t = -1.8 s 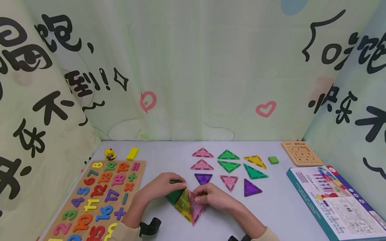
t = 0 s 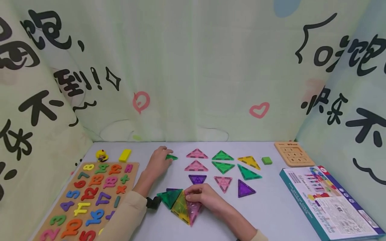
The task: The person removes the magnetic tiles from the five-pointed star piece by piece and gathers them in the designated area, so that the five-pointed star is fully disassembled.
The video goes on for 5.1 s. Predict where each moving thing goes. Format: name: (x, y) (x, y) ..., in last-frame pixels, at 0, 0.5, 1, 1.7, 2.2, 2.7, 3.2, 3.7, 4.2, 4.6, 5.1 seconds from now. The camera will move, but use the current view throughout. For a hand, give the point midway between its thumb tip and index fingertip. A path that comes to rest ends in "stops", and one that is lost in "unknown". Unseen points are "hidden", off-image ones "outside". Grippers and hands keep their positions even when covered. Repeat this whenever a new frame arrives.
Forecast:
teal-green triangular magnetic tile: (169, 197) (170, 198) (173, 197) (171, 191) (168, 175) (173, 172) stops
purple triangular magnetic tile: (173, 190) (172, 191) (171, 191) (175, 201) (173, 199) (174, 199) (176, 200) (176, 202) (176, 194) (177, 193) (176, 189)
yellow triangular magnetic tile: (180, 208) (181, 207) (182, 206) (185, 207) (184, 206) (184, 207) (185, 208) (186, 210) (189, 212) (193, 206) (192, 207)
pink triangular magnetic tile: (194, 210) (194, 210) (195, 209) (197, 209) (196, 209) (197, 209) (198, 211) (199, 212) (202, 213) (206, 210) (204, 210)
left hand: (179, 156) (181, 185) (175, 190) (174, 188) (171, 171) (176, 169) (180, 188) (181, 194) (179, 187) (182, 184) (196, 201)
right hand: (190, 193) (191, 191) (191, 191) (192, 191) (192, 192) (192, 191) (192, 193) (193, 194) (196, 195) (203, 190) (202, 190)

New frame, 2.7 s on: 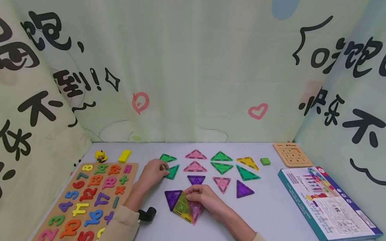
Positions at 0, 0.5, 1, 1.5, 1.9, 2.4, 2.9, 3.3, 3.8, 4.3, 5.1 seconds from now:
purple triangular magnetic tile: (173, 198) (174, 199) (174, 202) (174, 193) (175, 193) stops
yellow triangular magnetic tile: (183, 207) (184, 208) (185, 210) (188, 212) (191, 207) (191, 207) (188, 209) (174, 204) (144, 191) (143, 197) (144, 189)
pink triangular magnetic tile: (195, 210) (197, 211) (198, 212) (201, 214) (205, 210) (203, 210) (199, 211) (197, 213) (197, 214) (196, 212) (197, 210)
teal-green triangular magnetic tile: hidden hidden hidden (187, 208) (191, 202) (192, 203) (191, 203) (190, 204) (189, 205) (189, 203) (189, 199)
left hand: (175, 170) (179, 189) (180, 194) (178, 187) (181, 185) (195, 201) (193, 200) (181, 193) (151, 183) (163, 182) (196, 207)
right hand: (191, 192) (191, 193) (192, 195) (195, 195) (202, 190) (201, 191) stops

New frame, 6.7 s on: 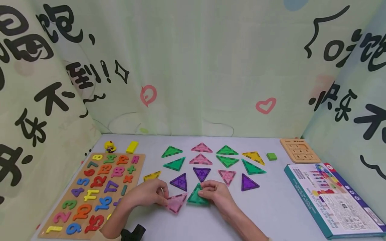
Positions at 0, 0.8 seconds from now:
pink triangular magnetic tile: (176, 203) (162, 201)
teal-green triangular magnetic tile: (197, 197) (193, 204)
left hand: (174, 198) (163, 202)
right hand: (203, 187) (197, 194)

